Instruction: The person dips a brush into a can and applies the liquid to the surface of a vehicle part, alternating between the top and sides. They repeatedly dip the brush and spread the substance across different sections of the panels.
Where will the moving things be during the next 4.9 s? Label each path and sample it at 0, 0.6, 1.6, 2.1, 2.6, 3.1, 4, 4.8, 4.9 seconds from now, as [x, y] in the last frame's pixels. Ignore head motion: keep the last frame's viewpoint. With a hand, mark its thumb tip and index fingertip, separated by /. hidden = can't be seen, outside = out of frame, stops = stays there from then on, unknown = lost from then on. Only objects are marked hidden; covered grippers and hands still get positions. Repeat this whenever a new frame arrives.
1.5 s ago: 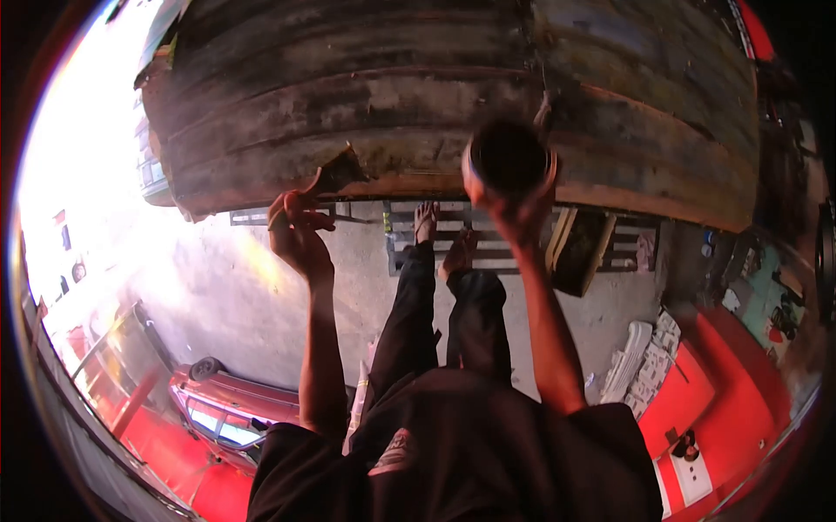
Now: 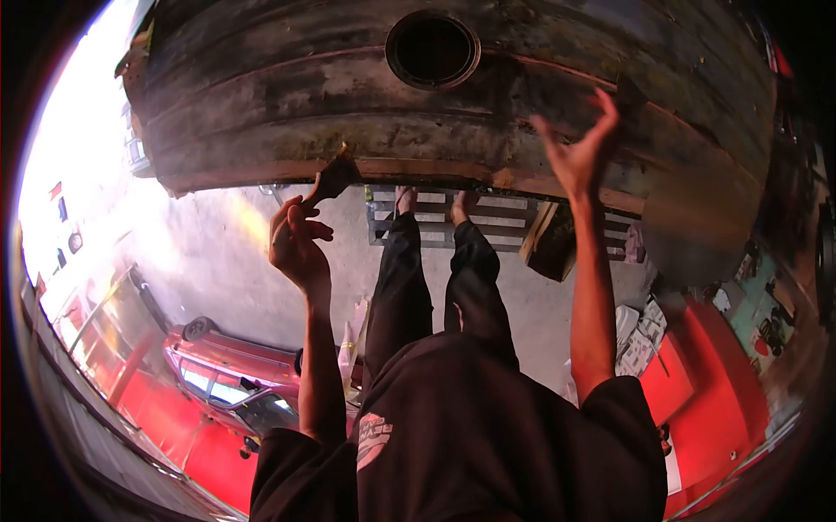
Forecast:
paint brush: [329, 181] [353, 138] [504, 92] [433, 82] [413, 145] [396, 144] [245, 165] [180, 175] [161, 181]
open tin can with blue and orange label: [432, 51] [445, 98] [506, 100] [491, 98] [561, 109] [561, 113] [553, 112] [559, 109] [569, 110]
left hand: [294, 211]/[305, 204] [292, 180]/[295, 171] [504, 92]/[485, 96] [361, 52]/[368, 60] [370, 134]/[373, 135] [392, 159]/[386, 153] [232, 171]/[230, 172] [167, 178]/[167, 181] [152, 182]/[152, 184]
right hand: [536, 116]/[599, 91] [430, 132]/[465, 52] [454, 114]/[538, 96] [453, 117]/[534, 85] [520, 122]/[602, 104] [517, 127]/[601, 105] [520, 120]/[594, 107] [537, 118]/[601, 108] [547, 122]/[604, 113]

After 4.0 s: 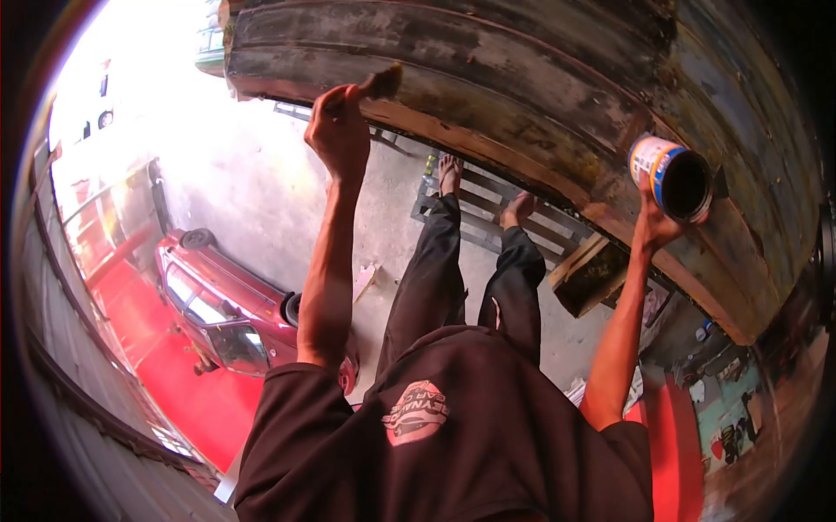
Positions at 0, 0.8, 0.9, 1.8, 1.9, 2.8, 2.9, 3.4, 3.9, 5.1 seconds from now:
paint brush: [371, 87] [271, 72] [243, 71] [239, 77] [213, 70] [273, 76] [285, 79] [273, 66] [397, 84] [616, 190]
left hand: [354, 88]/[349, 88] [253, 69]/[251, 72] [231, 69]/[230, 70] [235, 78]/[231, 78] [209, 74]/[209, 73] [288, 87]/[278, 83] [291, 90]/[284, 83] [271, 73]/[271, 73] [410, 98]/[404, 92] [615, 214]/[616, 205]
right hand: [644, 172]/[701, 190] [652, 175]/[703, 191] [655, 180]/[700, 195] [658, 182]/[684, 186] [658, 183]/[684, 186] [661, 169]/[686, 179] [665, 165]/[685, 179] [556, 282]/[590, 261] [546, 326]/[560, 305] [563, 336]/[581, 332]

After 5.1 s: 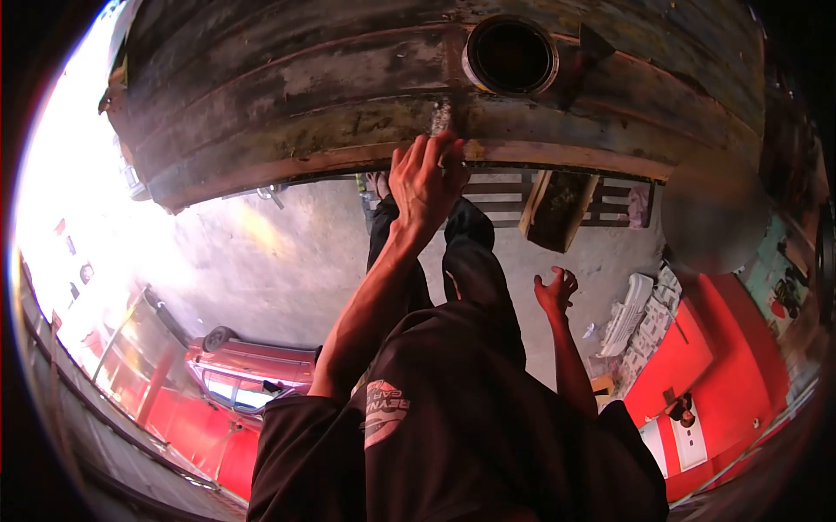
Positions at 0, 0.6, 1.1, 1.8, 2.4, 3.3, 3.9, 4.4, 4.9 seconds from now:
paint brush: [441, 124] [430, 121] [410, 123] [293, 137] [276, 155] [136, 217] [168, 220] [187, 216] [210, 208]
left hand: [456, 146]/[450, 138] [431, 144]/[435, 133] [398, 129]/[394, 123] [285, 149]/[282, 146] [259, 165]/[260, 165] [135, 225]/[137, 222] [171, 236]/[171, 230] [197, 233]/[195, 230] [220, 229]/[218, 224]
right hand: [535, 280]/[553, 269] [534, 282]/[546, 279] [540, 279]/[551, 275] [540, 270]/[547, 267] [535, 262]/[541, 260] [488, 277]/[497, 278] [486, 264]/[496, 262] [496, 269]/[506, 265] [511, 271]/[518, 269]

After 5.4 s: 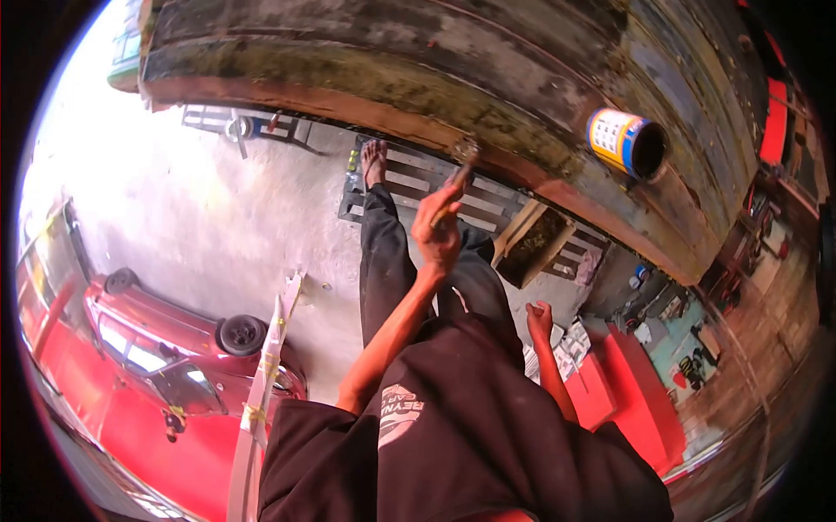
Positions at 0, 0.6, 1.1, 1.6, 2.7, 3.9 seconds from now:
paint brush: [464, 167] [392, 120] [585, 147] [677, 157] [571, 97] [381, 14]
open tin can with blue and orange label: [626, 142] [626, 142] [626, 142] [612, 126] [592, 114] [597, 96]
left hand: [455, 202]/[453, 190] [384, 166]/[382, 157] [564, 163]/[570, 153] [668, 158]/[671, 145] [577, 93]/[556, 102] [368, 1]/[365, 7]
right hand: [527, 303]/[537, 301] [542, 293]/[548, 285] [634, 170]/[684, 190] [617, 135]/[665, 134] [598, 119]/[648, 108] [568, 90]/[628, 88]

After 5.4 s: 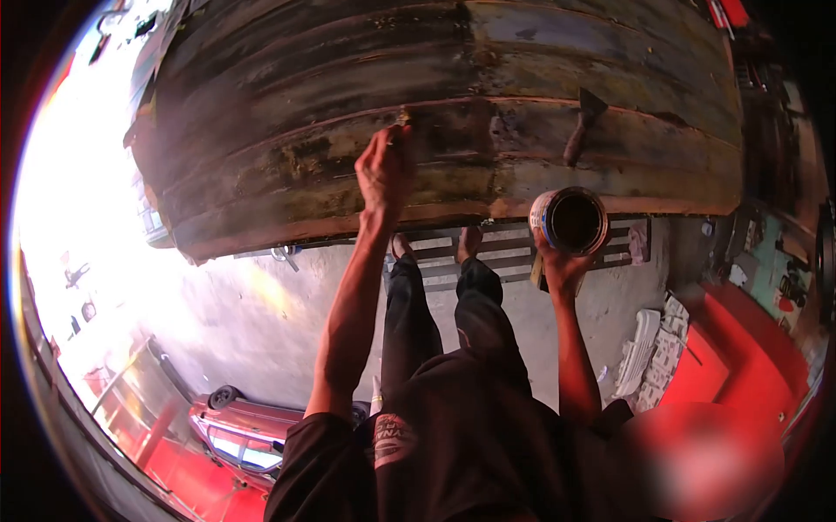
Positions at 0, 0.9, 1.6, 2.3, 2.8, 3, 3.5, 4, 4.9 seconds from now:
paint brush: [401, 124] [504, 121] [496, 127] [204, 188] [192, 207] [183, 208] [162, 212] [171, 218] [193, 231]
open tin can with blue and orange label: [570, 221] hidden [577, 243] [491, 234] [408, 234] [397, 231] [376, 242] [331, 260] [337, 251]
left hand: [407, 130]/[403, 131] [500, 134]/[496, 129] [487, 134]/[485, 128] [190, 190]/[190, 193] [200, 212]/[196, 206] [175, 212]/[176, 207] [170, 212]/[168, 211] [137, 233]/[140, 232] [198, 241]/[191, 239]

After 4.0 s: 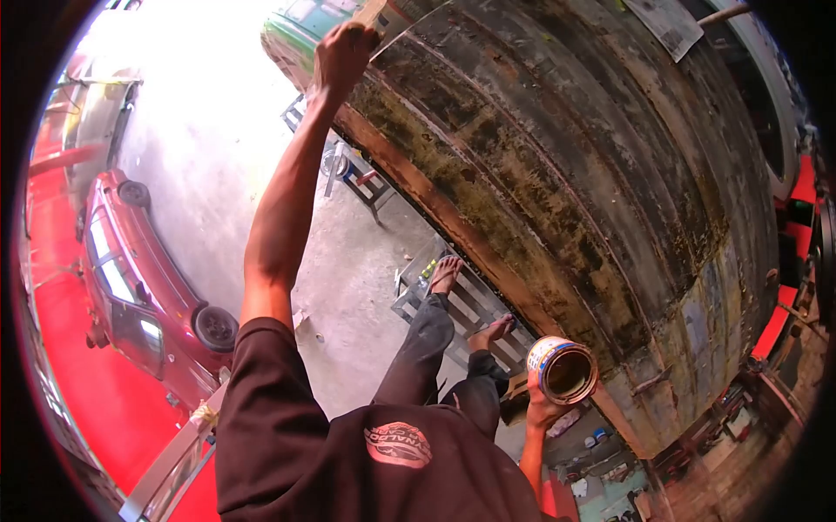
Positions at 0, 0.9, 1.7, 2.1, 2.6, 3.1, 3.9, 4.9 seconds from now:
paint brush: [433, 91] [472, 167] [499, 214] [538, 199] [628, 332] [623, 294] [637, 363] [639, 376]
open tin can with blue and orange label: [563, 371] [552, 354] [559, 355] [584, 392] [605, 410] [614, 420] [605, 424] [624, 400]
left hand: [373, 29]/[370, 33] [456, 178]/[459, 168] [526, 245]/[518, 235] [552, 218]/[538, 211] [606, 334]/[624, 326] [618, 304]/[621, 302] [624, 374]/[632, 372] [644, 367]/[638, 362]
right hand: [535, 372]/[574, 365] [523, 358]/[562, 348] [521, 357]/[557, 343] [554, 384]/[590, 376] [583, 412]/[613, 409] [597, 424]/[613, 416] [596, 431]/[605, 418] [601, 399]/[635, 391]

